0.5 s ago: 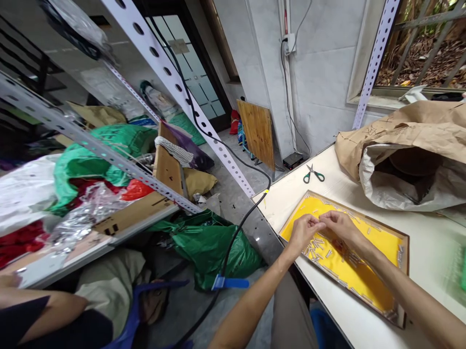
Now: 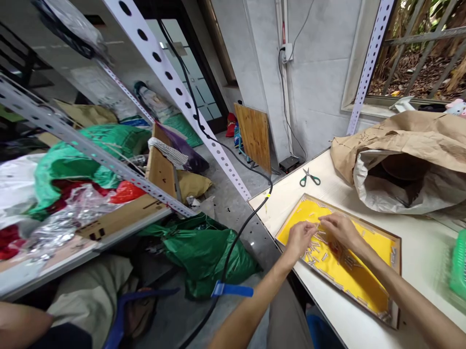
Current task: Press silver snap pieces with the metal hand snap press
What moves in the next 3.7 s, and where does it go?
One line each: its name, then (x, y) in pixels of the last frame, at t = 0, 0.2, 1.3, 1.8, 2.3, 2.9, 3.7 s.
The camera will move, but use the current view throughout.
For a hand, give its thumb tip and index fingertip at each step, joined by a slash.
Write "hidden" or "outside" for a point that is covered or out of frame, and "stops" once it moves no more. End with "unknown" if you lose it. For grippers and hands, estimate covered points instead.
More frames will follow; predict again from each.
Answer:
left hand: (317, 228)/(315, 229) (309, 227)/(310, 219) (323, 227)/(322, 225) (331, 235)/(327, 242) (310, 229)/(313, 226) (333, 231)/(331, 238) (326, 232)/(323, 231)
right hand: (319, 217)/(318, 220) (324, 211)/(318, 211) (323, 214)/(318, 214) (328, 231)/(324, 228) (326, 238)/(324, 244) (331, 229)/(328, 234) (332, 247)/(325, 246)

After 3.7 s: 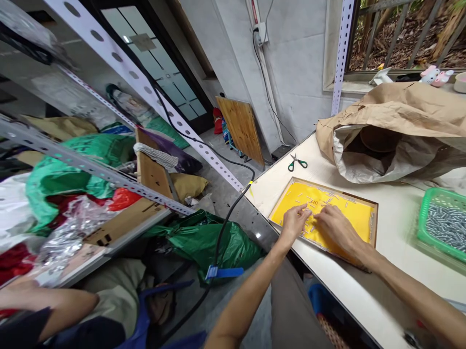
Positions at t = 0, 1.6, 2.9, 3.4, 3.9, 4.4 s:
left hand: (311, 207)/(310, 208) (294, 206)/(298, 203) (282, 214)/(283, 217) (298, 214)/(301, 216) (298, 210)/(301, 212) (314, 203)/(312, 204)
right hand: (317, 218)/(312, 219) (311, 212)/(303, 215) (299, 228)/(293, 226) (330, 214)/(324, 214) (311, 215)/(309, 224) (310, 203)/(309, 211)

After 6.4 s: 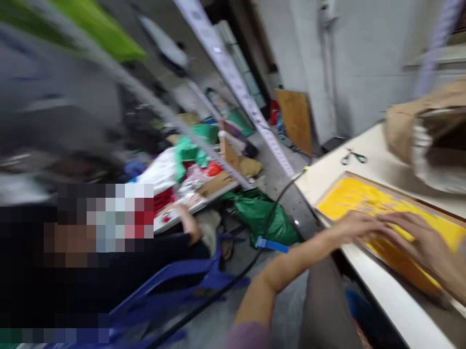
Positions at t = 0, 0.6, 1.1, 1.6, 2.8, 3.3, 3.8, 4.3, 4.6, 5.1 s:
small silver snap piece: hidden hidden (465, 340) outside outside hidden hidden hidden hidden hidden

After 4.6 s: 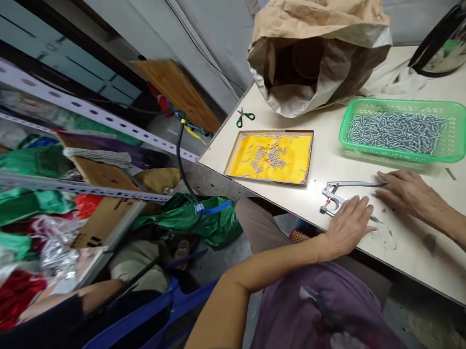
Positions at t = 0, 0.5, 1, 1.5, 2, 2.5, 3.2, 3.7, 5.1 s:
metal hand snap press: (339, 197) (341, 197) (340, 198) (338, 197) (338, 197) (337, 200) (333, 210) (333, 211) (336, 200)
small silver snap piece: hidden hidden hidden hidden (306, 166) (324, 198) (320, 212) hidden hidden
left hand: (372, 222)/(372, 208) (339, 203)/(331, 201) (323, 200)/(321, 197) (315, 151)/(313, 155) (305, 171)/(307, 173) (323, 200)/(322, 204) (321, 216)/(319, 217) (328, 215)/(326, 207) (376, 238)/(375, 217)
right hand: (371, 189)/(369, 178) (369, 174)/(368, 179) (374, 175)/(370, 183) (376, 177)/(369, 184) (374, 177)/(370, 185) (373, 177)/(368, 184) (349, 227)/(358, 188) (354, 222)/(359, 200) (342, 196)/(338, 197)

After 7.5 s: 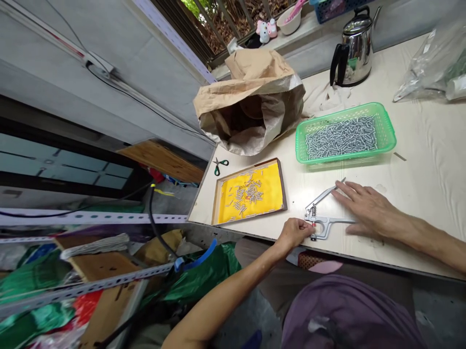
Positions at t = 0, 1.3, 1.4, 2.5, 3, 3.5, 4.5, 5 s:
metal hand snap press: (322, 219) (336, 212) (336, 207) (321, 221) stops
small silver snap piece: hidden hidden hidden hidden hidden (267, 188) (275, 209) (313, 224)
left hand: (315, 229)/(312, 235) (336, 216)/(336, 209) (337, 218)/(338, 204) (256, 196)/(259, 197) (257, 192)/(261, 194) (265, 188)/(270, 190) (277, 212)/(277, 211) (314, 225)/(313, 228)
right hand: (344, 223)/(332, 197) (344, 209)/(344, 210) (344, 214)/(341, 200) (318, 175)/(315, 175) (337, 210)/(331, 211) (277, 189)/(279, 189) (281, 197)/(276, 195) (352, 222)/(345, 223)

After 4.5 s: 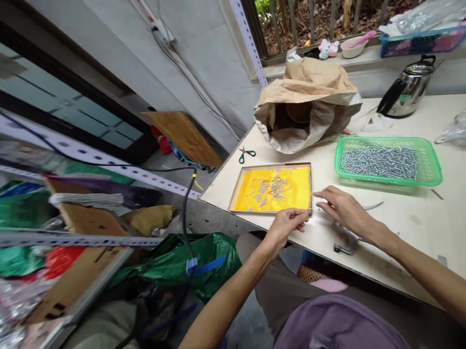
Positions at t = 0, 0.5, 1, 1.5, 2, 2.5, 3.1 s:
metal hand snap press: (348, 238) (349, 236) (349, 238) (345, 241) (346, 241) (363, 235) (350, 224)
small silver snap piece: (309, 212) (339, 238) (337, 241) (339, 245) (338, 247) hidden hidden
left hand: (312, 216)/(308, 215) (339, 240)/(338, 242) (339, 246)/(336, 250) (342, 250)/(337, 254) (340, 250)/(333, 255) (367, 244)/(369, 224) (374, 247)/(372, 226)
right hand: (320, 202)/(313, 199) (387, 246)/(375, 246) (397, 254)/(377, 251) (371, 250)/(364, 213) (374, 247)/(367, 223) (373, 242)/(372, 227) (375, 229)/(373, 214)

